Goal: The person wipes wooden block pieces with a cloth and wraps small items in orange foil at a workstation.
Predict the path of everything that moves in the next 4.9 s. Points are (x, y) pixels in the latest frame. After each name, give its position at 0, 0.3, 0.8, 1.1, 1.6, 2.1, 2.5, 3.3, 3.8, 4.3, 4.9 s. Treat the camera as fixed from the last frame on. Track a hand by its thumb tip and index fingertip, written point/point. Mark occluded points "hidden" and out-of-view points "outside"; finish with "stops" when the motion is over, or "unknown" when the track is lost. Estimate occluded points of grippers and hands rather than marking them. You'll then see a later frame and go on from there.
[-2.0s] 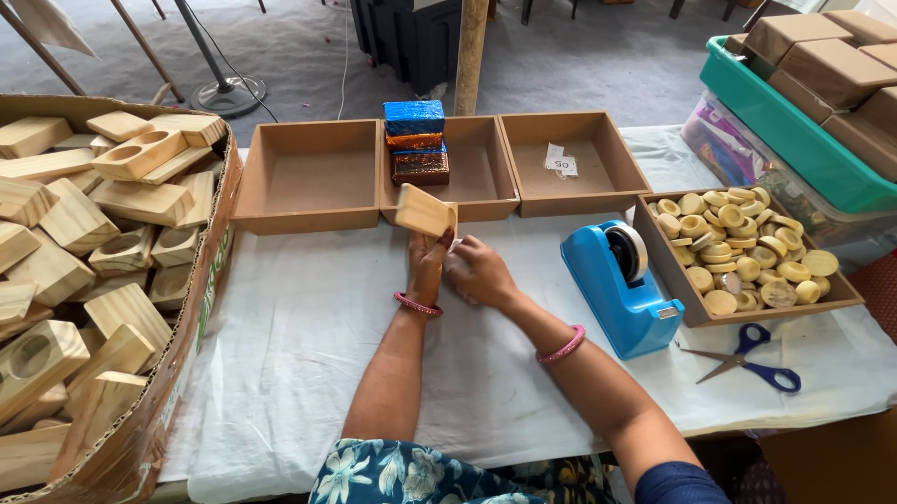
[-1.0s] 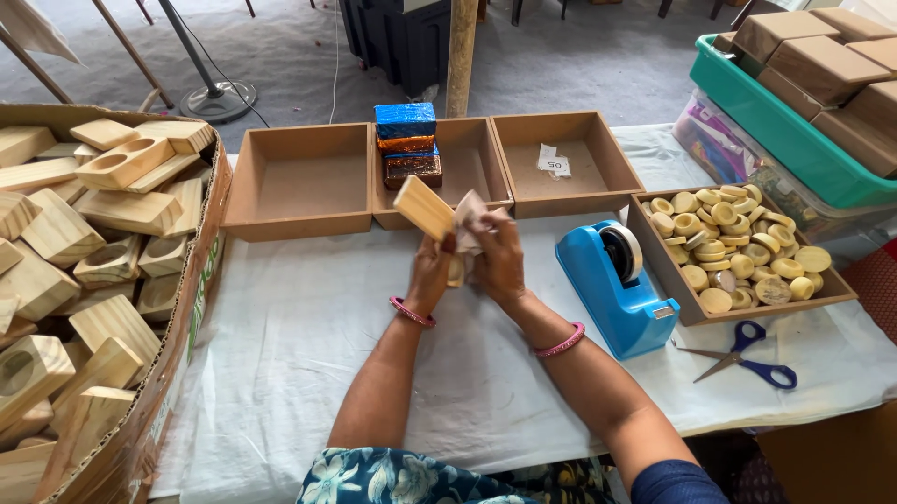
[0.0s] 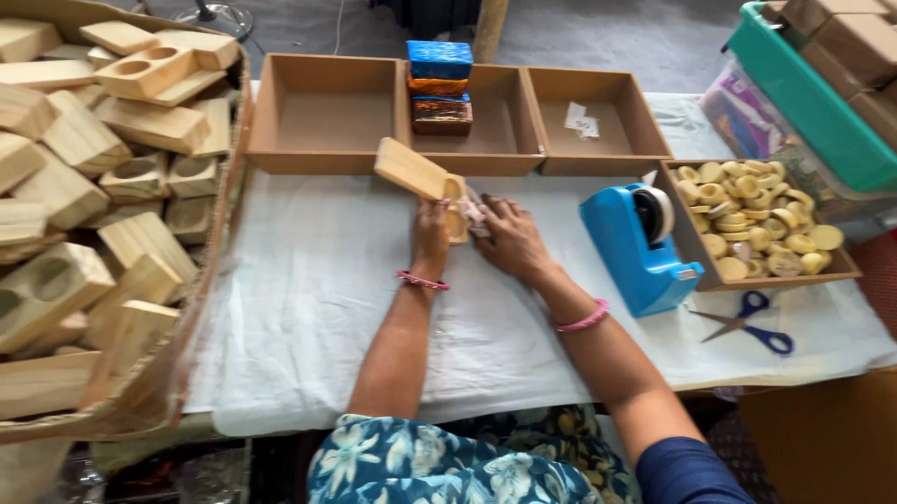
wooden box with swivel lid: (443, 197) (448, 196) (449, 195) (464, 204) (434, 197) (430, 195) (429, 194) (433, 199) (477, 218) (477, 203) (447, 194)
pale pink cloth: (474, 213) (474, 210) (488, 215) (510, 194) (471, 205) (463, 207) (463, 207) (470, 213) (511, 186) (514, 191) (490, 209)
left hand: (442, 199)/(445, 189) (447, 199)/(444, 182) (448, 195)/(448, 180) (463, 207)/(469, 189) (465, 212)/(454, 193) (461, 207)/(447, 187) (461, 208)/(442, 184) (450, 213)/(448, 191) (486, 230)/(488, 211) (491, 236)/(489, 212) (456, 212)/(443, 181)
right hand: (479, 238)/(480, 204) (480, 236)/(479, 199) (486, 250)/(494, 197) (518, 209)/(534, 174) (474, 244)/(495, 186) (517, 422)/(513, 405) (507, 461)/(496, 456) (451, 254)/(460, 198) (498, 227)/(507, 195) (505, 226)/(508, 197) (490, 238)/(494, 208)

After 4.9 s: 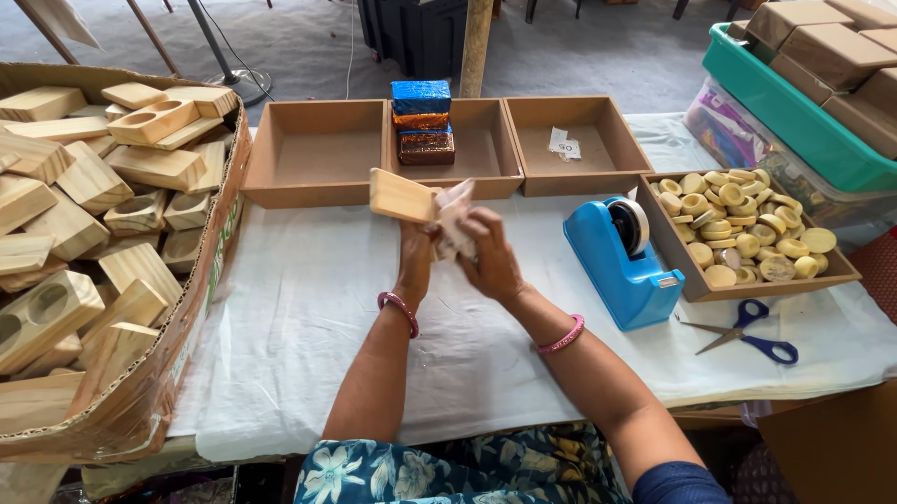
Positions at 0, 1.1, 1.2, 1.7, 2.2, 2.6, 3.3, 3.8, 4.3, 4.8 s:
wooden box with swivel lid: (422, 211) (446, 218) (445, 225) (447, 235) (459, 233) (463, 252) (452, 232) (455, 242) (434, 233) (398, 232)
pale pink cloth: (455, 220) (472, 250) (466, 243) (491, 201) (488, 197) (493, 194) (475, 228) (478, 224) (480, 227) (458, 253)
left hand: (430, 228)/(418, 199) (451, 235)/(448, 207) (446, 240)/(446, 211) (439, 225)/(448, 211) (463, 231)/(456, 202) (465, 234)/(463, 207) (446, 228)/(457, 224) (469, 249)/(466, 226) (445, 240)/(449, 215) (396, 229)/(397, 218)
right hand: (458, 249)/(458, 218) (463, 251)/(456, 234) (465, 253)/(458, 231) (488, 226)/(493, 201) (478, 235)/(470, 212) (479, 237)/(481, 204) (489, 227)/(478, 200) (481, 231)/(475, 211) (496, 232)/(480, 219) (452, 258)/(448, 238)

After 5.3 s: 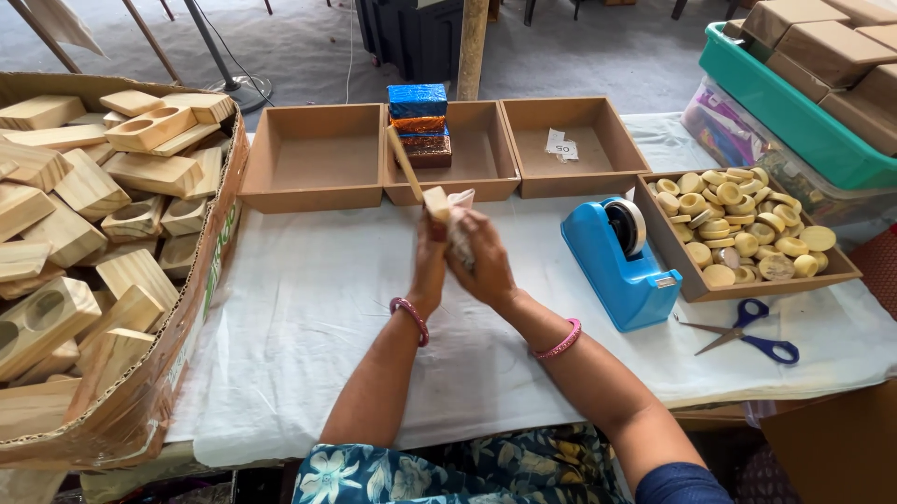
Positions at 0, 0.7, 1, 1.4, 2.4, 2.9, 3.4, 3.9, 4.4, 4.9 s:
wooden box with swivel lid: (435, 210) (417, 212) (443, 243) (444, 240) (418, 209) (444, 206) (448, 238) stops
pale pink cloth: (461, 227) (439, 220) (489, 181) (510, 177) (430, 234) (443, 226) (479, 193) (519, 179) (499, 186) (505, 187)
left hand: (440, 222)/(433, 201) (385, 209)/(421, 203) (421, 214)/(450, 225) (419, 214)/(454, 226) (385, 212)/(425, 211) (405, 214)/(440, 213) (426, 215)/(454, 218) stops
right hand: (451, 243)/(464, 210) (434, 275)/(417, 233) (476, 224)/(459, 200) (488, 214)/(489, 176) (431, 284)/(407, 263) (441, 270)/(421, 247) (472, 237)/(459, 207) (496, 218)/(496, 181) (482, 228)/(479, 191) (481, 229)/(482, 189)

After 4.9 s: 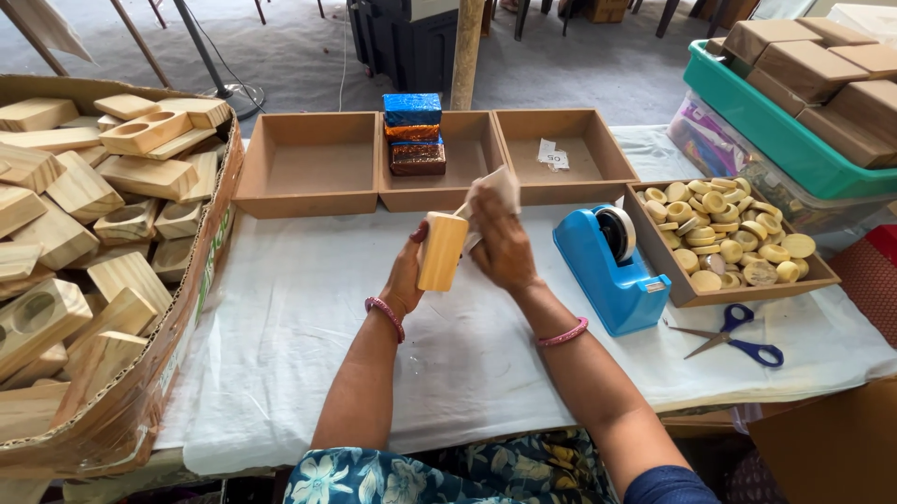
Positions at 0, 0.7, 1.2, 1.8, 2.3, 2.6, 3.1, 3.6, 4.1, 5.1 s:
wooden box with swivel lid: (444, 249) (435, 244) (437, 250) (444, 251) (453, 243) (437, 208) (461, 248) (461, 248) (462, 201) (435, 221)
pale pink cloth: (496, 196) (488, 199) (457, 206) (460, 203) (525, 189) (436, 228) (497, 188) (513, 186) (445, 226) (450, 256)
left hand: (421, 222)/(448, 226) (408, 221)/(438, 224) (420, 234)/(441, 226) (428, 225)/(451, 227) (429, 221)/(456, 228) (407, 222)/(428, 212) (439, 225)/(465, 231) (433, 225)/(461, 235) (419, 230)/(444, 228) (414, 226)/(428, 218)
right hand: (473, 237)/(474, 197) (475, 242)/(468, 213) (445, 253)/(433, 226) (454, 249)/(448, 228) (513, 211)/(514, 184) (430, 289)/(411, 271) (480, 235)/(476, 206) (513, 216)/(507, 189) (438, 270)/(422, 250) (450, 240)/(452, 214)

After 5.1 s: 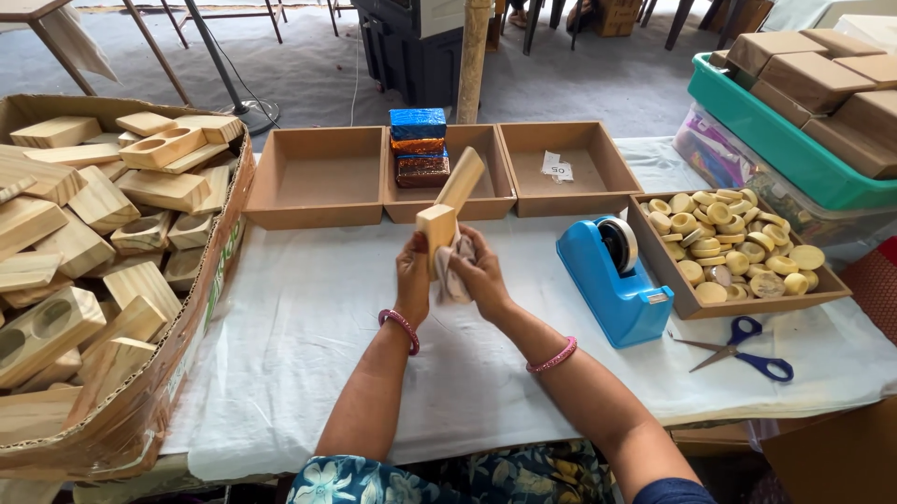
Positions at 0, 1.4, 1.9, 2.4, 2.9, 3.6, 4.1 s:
wooden box with swivel lid: (440, 232) (451, 251) (462, 266) (436, 261) (434, 258) (437, 264) (433, 266)
pale pink cloth: (455, 266) (476, 239) (534, 210) (530, 229) stops
small round wooden cap: hidden hidden hidden hidden hidden (459, 240) (441, 282)
left hand: (420, 236)/(434, 229) (441, 254)/(450, 237) (448, 248)/(457, 232) (435, 248)/(413, 236) (413, 233)/(414, 235) (418, 235)/(421, 237) (408, 231)/(419, 234)
right hand: (455, 251)/(457, 225) (469, 249)/(468, 236) (512, 225)/(512, 197) (701, 194)/(712, 183) (704, 247)/(719, 241) (454, 250)/(455, 226) (446, 249)/(463, 233)

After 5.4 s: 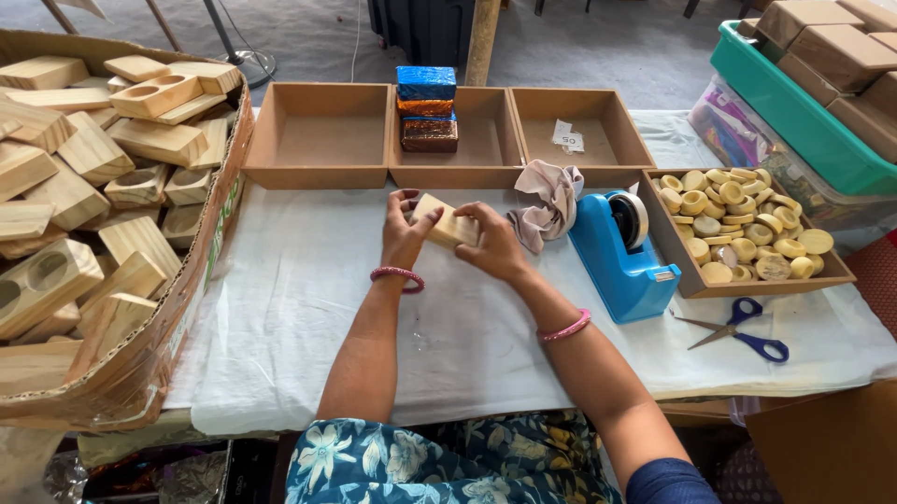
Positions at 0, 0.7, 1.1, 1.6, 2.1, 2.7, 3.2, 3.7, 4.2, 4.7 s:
wooden box with swivel lid: (446, 225) (433, 242) (433, 240) (432, 238) (440, 238) (511, 187) (446, 240) (452, 256) (459, 268) (443, 268)
orange and silver foil sheet: hidden outside outside outside (137, 457) (437, 242) (443, 274) (441, 244) (427, 247) (436, 258)
left hand: (429, 203)/(414, 191) (332, 302)/(327, 294) outside outside (154, 451)/(124, 441) (490, 270)/(493, 249) (386, 222)/(374, 247) (414, 244)/(397, 224) (410, 247)/(404, 220) (384, 251)/(384, 217)
right hand: (458, 249)/(459, 215) (435, 264)/(442, 229) (438, 261)/(441, 220) (440, 259)/(441, 217) (445, 257)/(449, 218) (503, 202)/(533, 177) (448, 268)/(450, 215) (461, 282)/(447, 242) (475, 292)/(449, 252) (445, 291)/(448, 242)

